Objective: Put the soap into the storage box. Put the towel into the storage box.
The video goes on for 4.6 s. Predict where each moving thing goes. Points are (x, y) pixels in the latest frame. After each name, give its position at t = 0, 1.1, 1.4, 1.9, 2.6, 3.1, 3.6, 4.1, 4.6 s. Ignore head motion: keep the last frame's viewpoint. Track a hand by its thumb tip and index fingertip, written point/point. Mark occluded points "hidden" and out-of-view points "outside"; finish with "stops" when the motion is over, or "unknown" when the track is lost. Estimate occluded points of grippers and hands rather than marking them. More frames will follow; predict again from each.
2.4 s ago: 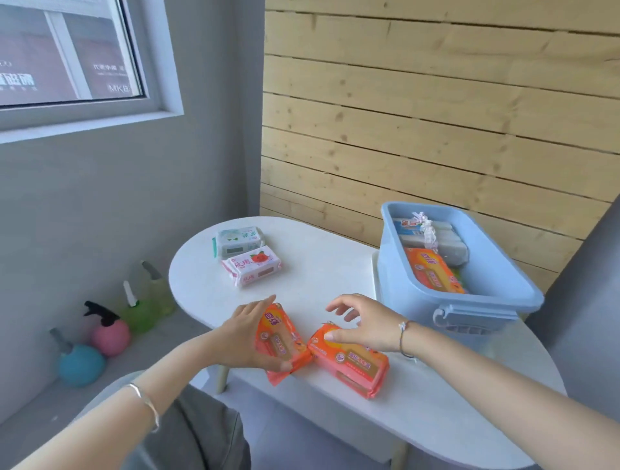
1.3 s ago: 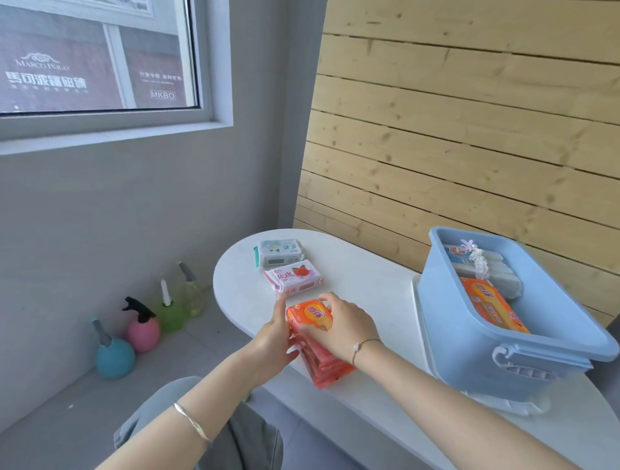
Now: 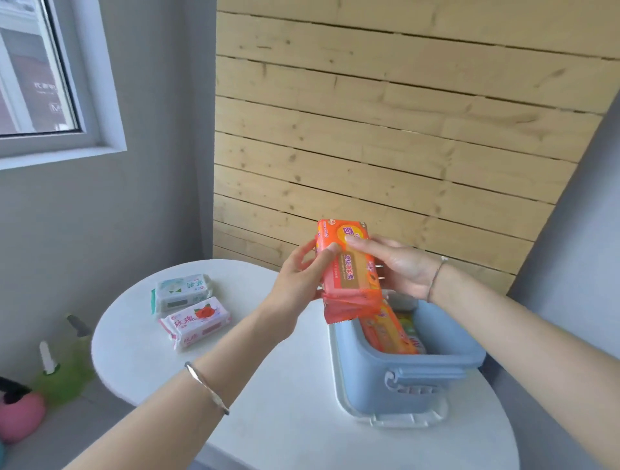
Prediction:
orange wrapped soap bar: (347, 260) (425, 325) (425, 329) (425, 334) (423, 327) stops
pink rose soap pack: (195, 322) (195, 322) (195, 322) (195, 322) (195, 322) (202, 315) (262, 255) (369, 251) (363, 277)
left hand: (336, 248)/(328, 238) (371, 280)/(373, 300) (370, 280)/(373, 300) (373, 285)/(374, 299) (213, 298)/(205, 281) (202, 335)/(191, 313) (271, 271)/(247, 264) (349, 248)/(344, 240) (344, 269)/(338, 253)
right hand: (345, 241)/(336, 248) (404, 313)/(394, 312) (401, 312)/(405, 320) (386, 291)/(408, 320) (244, 284)/(245, 288) (206, 316)/(216, 323) (263, 257)/(280, 243) (375, 237)/(372, 245) (366, 261)/(371, 268)

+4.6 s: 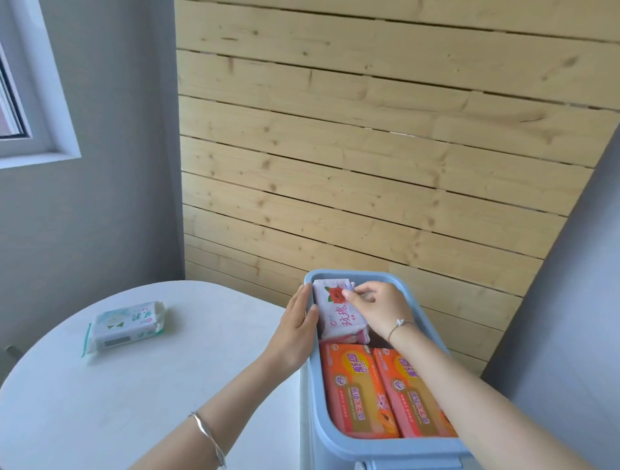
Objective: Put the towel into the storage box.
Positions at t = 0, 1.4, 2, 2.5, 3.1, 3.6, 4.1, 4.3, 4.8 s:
orange wrapped soap bar: (414, 395) (414, 395) (414, 395) (414, 395) (414, 395) (414, 395) (414, 395) (411, 400) (320, 370)
pink rose soap pack: (338, 310) (341, 312) (341, 312) (341, 312) (341, 312) (341, 312) (341, 312) (338, 306) (253, 274)
green and white soap pack: (125, 327) (135, 322) (188, 277) (356, 267) (380, 306) (385, 315) (386, 315) (391, 313) (313, 280)
blue plastic storage box: (386, 383) (386, 383) (386, 383) (386, 383) (386, 383) (386, 383) (382, 381) (380, 377) (297, 351)
left hand: (312, 303)/(308, 281) (136, 333)/(124, 304) (200, 295)/(174, 276) (314, 264)/(308, 250) (341, 298)/(340, 277) (341, 299)/(332, 269) (335, 297)/(321, 312) (338, 293)/(322, 309) (250, 259)/(236, 278)
right hand: (342, 290)/(349, 298) (149, 324)/(165, 329) (191, 274)/(200, 274) (357, 241)/(353, 254) (376, 277)/(390, 288) (377, 296)/(401, 283) (388, 312)/(399, 315) (391, 313)/(405, 315) (313, 275)/(332, 281)

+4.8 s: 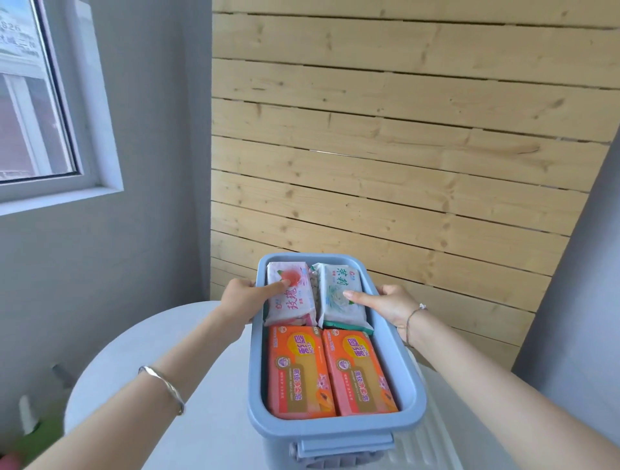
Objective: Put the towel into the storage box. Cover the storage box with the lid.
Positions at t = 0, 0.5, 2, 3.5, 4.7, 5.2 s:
orange wrapped soap bar: (357, 373) (272, 377) (272, 323) (272, 323) (272, 323) hidden
pink rose soap pack: (290, 293) (208, 316) (201, 327) stops
green and white soap pack: (342, 297) (255, 311) (217, 306) (217, 306) (217, 306) hidden
blue plastic storage box: (331, 360) (257, 367) (227, 365) (222, 364) stops
white box lid with handle: (426, 436) (426, 436) (426, 436) (386, 416) (339, 231) (248, 266)
left hand: (288, 279)/(276, 296) (199, 301)/(192, 314) (149, 319)/(159, 316) (321, 371)/(302, 347) (261, 204)/(244, 216) (163, 230)/(156, 247)
right hand: (342, 293)/(357, 298) (254, 310)/(282, 306) (231, 393)/(201, 350) outside (467, 201)/(421, 195) (344, 228)/(328, 231)

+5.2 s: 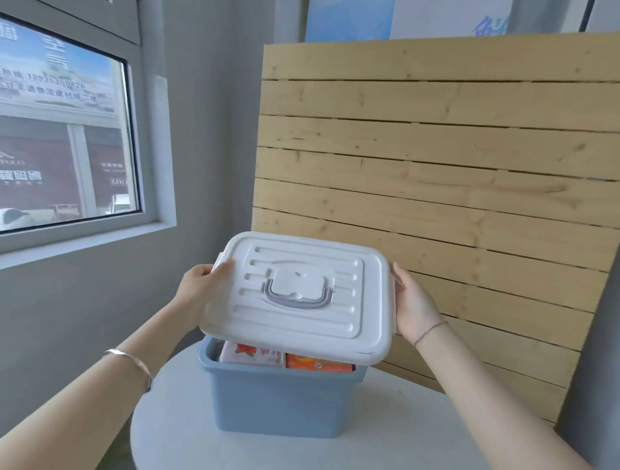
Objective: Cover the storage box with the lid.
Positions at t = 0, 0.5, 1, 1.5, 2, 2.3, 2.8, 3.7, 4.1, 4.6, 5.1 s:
white box lid with handle: (300, 296) (281, 332) (285, 337) (281, 340) (277, 339) (278, 339) (277, 339) (289, 337) (284, 339) (285, 340) (275, 336)
left hand: (230, 262)/(224, 277) (214, 321)/(210, 324) (224, 320)/(219, 332) (288, 327)/(283, 311) (293, 332)/(282, 311) (293, 332)/(282, 311) (292, 329)/(283, 310) (224, 321)/(227, 340) (221, 330)/(210, 343) (212, 330)/(199, 336) (268, 338)/(266, 323)
right hand: (385, 263)/(370, 265) (337, 320)/(337, 320) (349, 326)/(349, 328) (344, 328)/(347, 325) (345, 332)/(377, 320) (348, 334)/(351, 338) (357, 332)/(348, 334) (222, 313)/(216, 306) (225, 312)/(217, 306) (232, 314)/(218, 306) (299, 355)/(296, 332)

